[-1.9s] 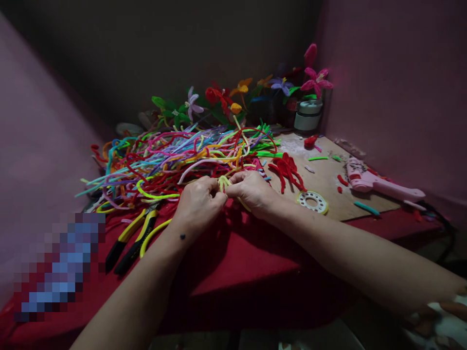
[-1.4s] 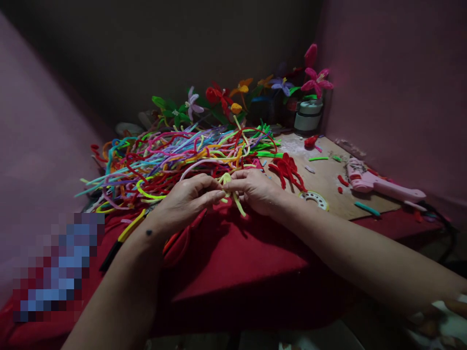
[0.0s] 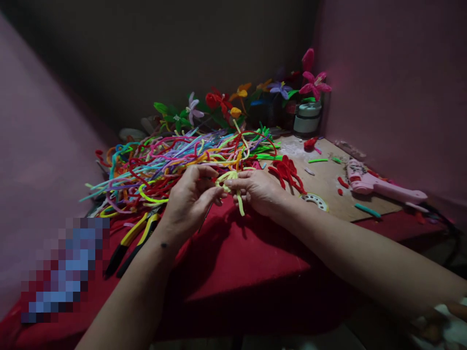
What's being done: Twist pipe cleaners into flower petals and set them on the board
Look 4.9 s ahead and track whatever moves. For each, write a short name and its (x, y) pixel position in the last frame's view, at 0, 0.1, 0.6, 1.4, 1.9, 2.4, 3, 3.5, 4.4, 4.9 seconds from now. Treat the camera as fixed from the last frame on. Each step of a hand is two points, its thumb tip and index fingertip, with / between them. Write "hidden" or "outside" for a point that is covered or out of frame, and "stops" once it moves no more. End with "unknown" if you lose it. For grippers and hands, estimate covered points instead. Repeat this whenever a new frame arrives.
pale yellow pipe cleaner petal: (229, 183) (229, 183) (227, 182) (231, 180) (229, 184) (216, 175) (220, 172) (221, 176) (227, 182) (228, 182)
left hand: (225, 189)/(218, 177) (222, 185)/(215, 179) (236, 194)/(224, 189) (230, 193)/(229, 184) (228, 190)/(226, 199) (217, 182)/(217, 186) (221, 183)/(218, 186) (225, 186)/(222, 182) (225, 191)/(224, 193) (225, 198)/(220, 205)
right hand: (224, 184)/(226, 185) (224, 184)/(226, 185) (224, 189)/(232, 190) (225, 177)/(229, 182) (226, 170)/(235, 185) (217, 186)/(221, 195) (227, 174)/(226, 176) (224, 181)/(226, 186) (224, 175)/(229, 181) (229, 173)/(232, 175)

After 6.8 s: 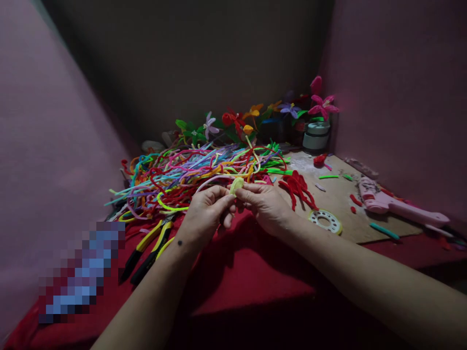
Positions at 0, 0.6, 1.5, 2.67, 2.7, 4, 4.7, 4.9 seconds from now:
pale yellow pipe cleaner petal: (236, 187) (235, 199) (233, 202) (245, 187) (245, 186) (243, 190) (247, 188) (248, 187)
left hand: (237, 195)/(236, 206) (235, 192)/(236, 189) (233, 188)/(229, 198) (233, 187)/(235, 196) (234, 188)/(236, 196) (233, 195)/(230, 192) (250, 205)/(247, 214) (251, 203)/(248, 214)
right hand: (237, 189)/(233, 197) (230, 198)/(233, 213) (229, 206)/(237, 221) (241, 186)/(241, 191) (242, 185)/(242, 190) (238, 195)/(242, 197) (243, 194)/(242, 193) (244, 192)/(243, 194)

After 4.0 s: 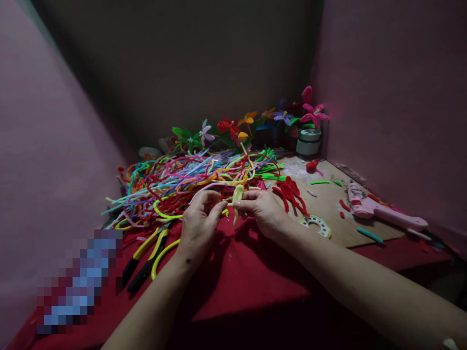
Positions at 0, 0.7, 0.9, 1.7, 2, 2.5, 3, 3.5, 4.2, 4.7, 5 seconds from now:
pale yellow pipe cleaner petal: (237, 199) (241, 197) (242, 196) (234, 205) (228, 208) (228, 214) (232, 214) (230, 216) (229, 216) stops
left hand: (228, 204)/(225, 201) (243, 213)/(242, 222) (245, 212)/(242, 222) (224, 197)/(223, 195) (230, 206)/(230, 203) (233, 212)/(230, 213) (231, 206)/(232, 208) (231, 205)/(227, 208) (230, 206)/(225, 218) (231, 204)/(228, 211) (228, 200)/(223, 208)
right hand: (232, 204)/(236, 206) (237, 203)/(237, 202) (238, 201)/(238, 203) (231, 211)/(239, 217) (228, 216)/(232, 222) (225, 222)/(236, 226) (227, 220)/(239, 224) (227, 223)/(238, 227) stops

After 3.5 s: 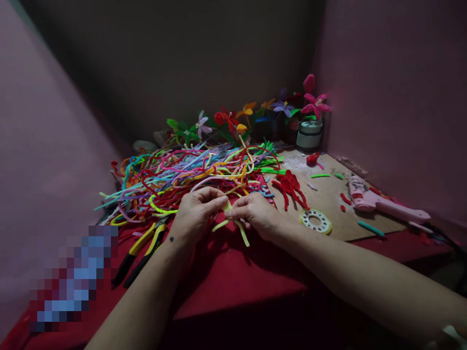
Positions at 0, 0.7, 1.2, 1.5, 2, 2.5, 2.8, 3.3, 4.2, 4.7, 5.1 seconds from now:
pale yellow pipe cleaner petal: (228, 210) (227, 210) (226, 210) (224, 210) (228, 204) (223, 212) (225, 206) (230, 200) (242, 190) (236, 194) (233, 194)
left hand: (229, 199)/(225, 202) (228, 200)/(223, 212) (229, 198)/(226, 205) (226, 194)/(221, 202) (225, 197)/(227, 199) (225, 198)/(221, 208) (220, 192)/(217, 204) (229, 204)/(222, 216) (243, 202)/(236, 214) (230, 194)/(228, 200) (228, 196)/(226, 196)
right hand: (225, 217)/(236, 221) (223, 216)/(235, 221) (222, 213)/(234, 221) (222, 215)/(233, 222) (225, 206)/(238, 218) (225, 215)/(231, 225) (225, 211)/(233, 220) (229, 207)/(234, 211) (232, 192)/(238, 196) (231, 199)/(234, 200) (234, 196)/(234, 199)

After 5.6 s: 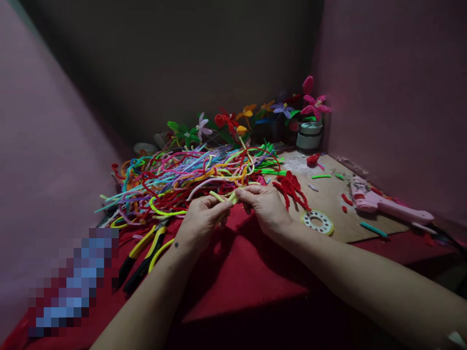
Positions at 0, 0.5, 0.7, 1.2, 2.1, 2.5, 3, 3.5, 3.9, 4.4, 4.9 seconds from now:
pale yellow pipe cleaner petal: (233, 197) (231, 196) (231, 196) (233, 195) (234, 196) (231, 201) (225, 213) (226, 211) (228, 206) (227, 209) (228, 204)
left hand: (236, 202)/(229, 214) (231, 203)/(227, 211) (231, 205)/(226, 212) (232, 203)/(227, 212) (231, 203)/(231, 205) (220, 196)/(223, 190) (226, 201)/(225, 205) (225, 197)/(224, 199) (230, 200)/(229, 204) (226, 197)/(228, 202) (228, 196)/(228, 204)
right hand: (236, 190)/(237, 200) (237, 185)/(233, 188) (238, 184)/(235, 187) (240, 182)/(238, 193) (230, 201)/(231, 204) (224, 202)/(225, 208) (221, 214)/(231, 224) (222, 213)/(230, 223) (230, 212)/(234, 221) (228, 214)/(235, 224) (227, 209)/(232, 218)

